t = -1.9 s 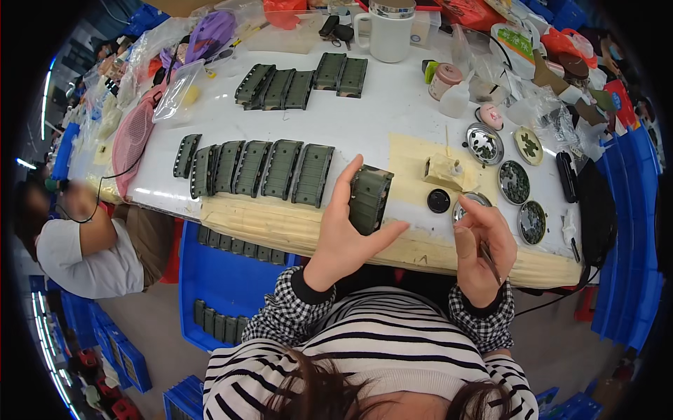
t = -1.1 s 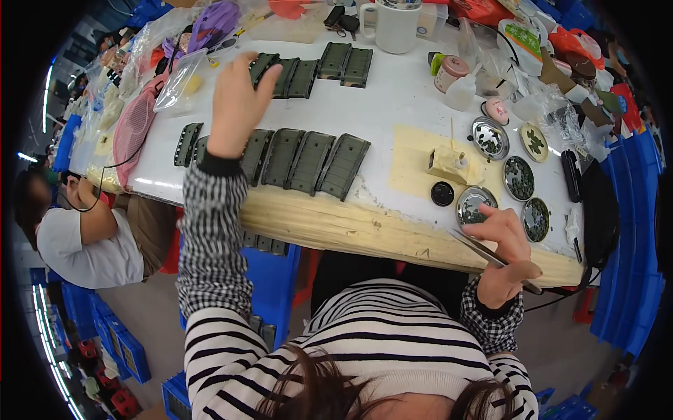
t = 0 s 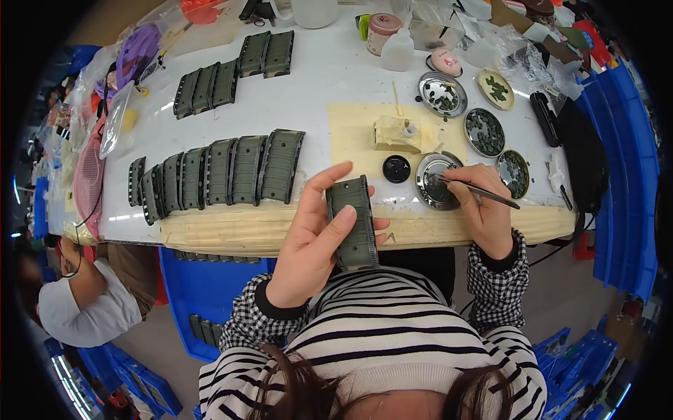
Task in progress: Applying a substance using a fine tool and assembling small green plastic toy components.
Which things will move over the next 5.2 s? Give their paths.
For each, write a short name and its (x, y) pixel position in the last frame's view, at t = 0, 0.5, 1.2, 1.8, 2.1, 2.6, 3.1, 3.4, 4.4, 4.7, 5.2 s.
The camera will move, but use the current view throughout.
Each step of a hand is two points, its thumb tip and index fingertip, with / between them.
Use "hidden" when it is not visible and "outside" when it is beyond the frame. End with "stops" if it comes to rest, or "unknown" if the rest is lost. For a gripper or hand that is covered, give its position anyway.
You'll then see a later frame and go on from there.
green camouflage toy tank hull: (352, 224) (387, 223) (378, 226) (377, 227) (360, 214) (334, 205) (329, 199) (329, 200) (332, 204) stops
metal tweezers: (477, 191) (468, 233) (458, 229) (456, 229) (477, 193) (449, 182) (458, 240) (451, 235) (442, 252) (442, 248) (445, 253)
left hand: (350, 206)/(355, 176) (382, 199)/(399, 214) (369, 196)/(387, 217) (368, 197)/(387, 220) (367, 211)/(337, 153) (335, 202)/(339, 165) (331, 188)/(325, 162) unknown
right hand: (450, 185)/(451, 176) (419, 238)/(420, 210) (419, 228)/(408, 207) (420, 226)/(406, 207) (447, 181)/(431, 176) (417, 174)/(414, 168) (422, 232)/(409, 219) (412, 232)/(400, 214) (399, 242)/(392, 223) (399, 240)/(392, 222) (403, 238)/(399, 225)

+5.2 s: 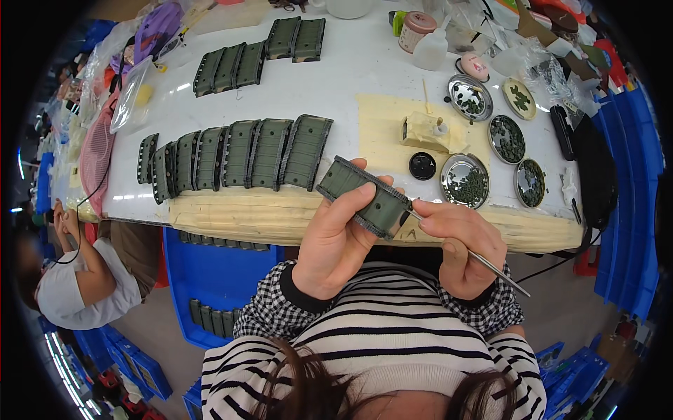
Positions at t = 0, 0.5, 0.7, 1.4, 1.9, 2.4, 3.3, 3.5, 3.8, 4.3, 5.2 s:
green camouflage toy tank hull: (364, 197) (365, 197) (366, 197) (368, 197) (367, 195) (369, 195) (373, 194) (369, 191) (338, 160) (339, 136) (370, 188)
metal tweezers: (469, 253) (465, 264) (462, 265) (452, 272) (462, 267) (457, 269) (451, 266) (464, 269) (493, 259) (481, 271) (498, 187)
right hand: (428, 235)/(427, 221) (422, 253)/(424, 227) (424, 248)/(425, 224) (421, 248)/(426, 224) (419, 263)/(426, 230) (417, 263)/(420, 234) (414, 268)/(421, 228) (434, 287)/(434, 234) (470, 278)/(467, 226) (454, 286)/(449, 233) (475, 176)/(472, 176)

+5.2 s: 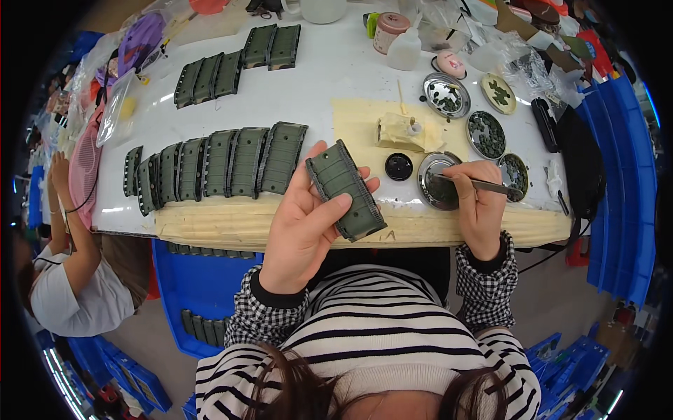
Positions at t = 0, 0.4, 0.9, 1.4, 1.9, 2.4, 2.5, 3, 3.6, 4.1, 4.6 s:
green camouflage toy tank hull: (346, 191) (362, 204) (384, 212) (379, 212) (373, 203) (368, 198) (366, 197) (353, 191) (344, 182) (355, 176) (357, 176)
metal tweezers: (478, 184) (480, 186) (448, 255) (440, 258) (456, 225) (455, 216) (456, 215) (466, 182) (452, 180) (446, 247) (438, 242)
left hand: (348, 198)/(339, 148) (356, 194)/(372, 194) (377, 198)/(388, 213) (371, 199)/(384, 214) (368, 197)/(381, 206) (371, 202)/(380, 205) (372, 202)/(381, 205) (336, 189)/(347, 148) (320, 176)/(332, 142) (335, 173)/(343, 140) (338, 173)/(340, 138)
right hand: (453, 173)/(451, 174) (454, 173)/(451, 174) (404, 259)/(404, 219) (396, 262)/(397, 221) (425, 220)/(410, 203) (432, 209)/(409, 201) (433, 207)/(409, 202) (442, 169)/(427, 167) (423, 168)/(416, 164) (419, 236)/(402, 217) (404, 229)/(393, 209)

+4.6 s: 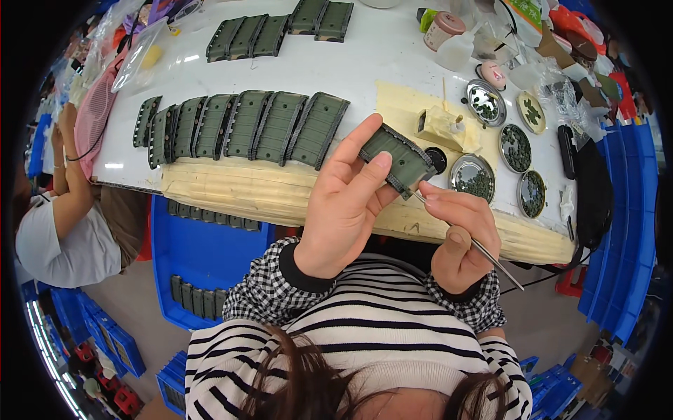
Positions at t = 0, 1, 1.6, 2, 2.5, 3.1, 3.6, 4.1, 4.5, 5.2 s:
green camouflage toy tank hull: (396, 161) (398, 160) (398, 163) (405, 173) (404, 158) (402, 265) (400, 214) (391, 196) stops
metal tweezers: (470, 240) (462, 253) (468, 249) (462, 210) (457, 188) (470, 251) (528, 166) (521, 149) (474, 246) (437, 263)
left hand: (381, 154)/(383, 120) (383, 157)/(386, 116) (383, 156)/(389, 117) (372, 134)/(403, 119) (362, 128)/(393, 128) (397, 259)/(434, 215) (397, 208)/(410, 186) (392, 194)/(398, 174) (399, 196)/(409, 184) (392, 197)/(401, 191)
right hand: (440, 222)/(432, 200) (426, 232)/(426, 208) (442, 248)/(439, 211) (421, 207)/(445, 161) (426, 168)/(436, 144) (433, 251)/(432, 216) (530, 158)/(529, 148) (522, 150)/(521, 140) (471, 199)/(475, 185) (416, 209)/(422, 195)

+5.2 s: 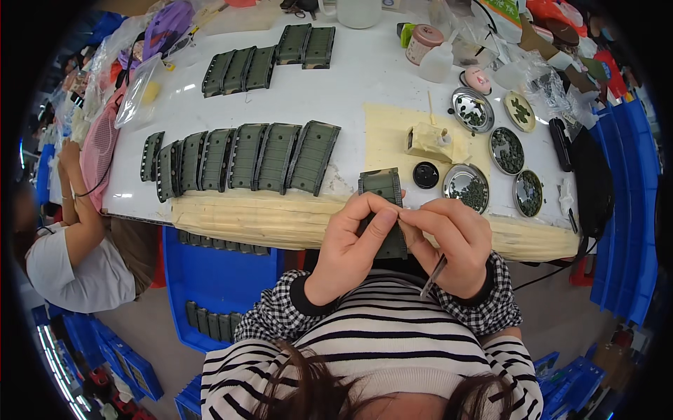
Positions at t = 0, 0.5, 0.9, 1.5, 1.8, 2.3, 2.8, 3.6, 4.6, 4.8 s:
green camouflage toy tank hull: (383, 213) (390, 217) (390, 219) (394, 224) (387, 216) (382, 220) (404, 230) (363, 207) (392, 232) (393, 227)
metal tweezers: (434, 273) (446, 243) (434, 257) (445, 268) (547, 206) (534, 197) (460, 274) (452, 259) (437, 269) (432, 276)
left hand: (387, 214)/(396, 208) (390, 231)/(369, 165) (393, 228)/(376, 168) (397, 234)/(386, 178) (395, 224)/(382, 169) (387, 224)/(370, 166) (402, 217)/(419, 221) (392, 228)/(388, 226) (393, 242)/(380, 172) (388, 242)/(376, 172)
right hand: (411, 224)/(413, 211) (426, 202)/(426, 184) (431, 216)/(422, 191) (434, 218)/(429, 195) (534, 190)/(539, 184) (530, 191)/(533, 186) (439, 219)/(445, 207) (407, 230)/(401, 212) (416, 225)/(411, 206) (414, 232)/(407, 208)

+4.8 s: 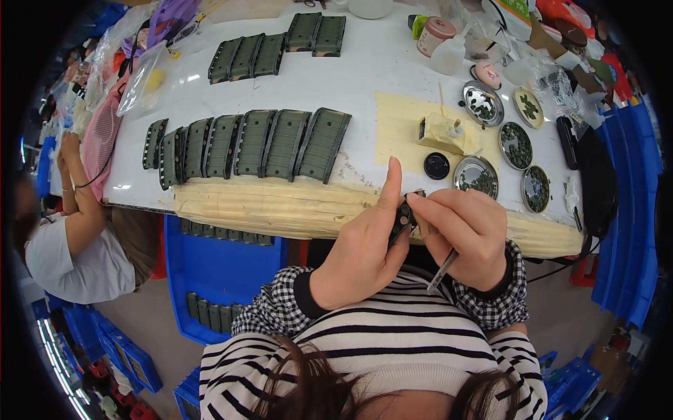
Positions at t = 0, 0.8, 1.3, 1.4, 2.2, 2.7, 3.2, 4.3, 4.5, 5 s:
green camouflage toy tank hull: (404, 217) (408, 216) (413, 218) (413, 217) (395, 216) (381, 226) (388, 234) (391, 216) stops
metal tweezers: (444, 268) (460, 264) (468, 264) (467, 264) (512, 196) (528, 175) (509, 210) (516, 219) (502, 219) (507, 210)
thin needle applicator: hidden hidden hidden hidden hidden hidden (450, 181) (450, 186) (434, 194) (439, 185)
left hand: (398, 233)/(388, 160) (395, 235)/(397, 162) (400, 236)/(397, 159) (401, 235)/(395, 158) (402, 211)/(400, 161) (372, 187)/(411, 174) (382, 194)/(422, 184) (402, 224)/(415, 175) stops
right hand: (426, 222)/(420, 197) (423, 220)/(422, 204) (428, 219)/(429, 202) (427, 218)/(429, 201) (469, 164)/(473, 143) (493, 132)/(496, 126) (472, 174)/(461, 164) (477, 170)/(474, 160) (454, 178)/(452, 172) (470, 166)/(463, 161)

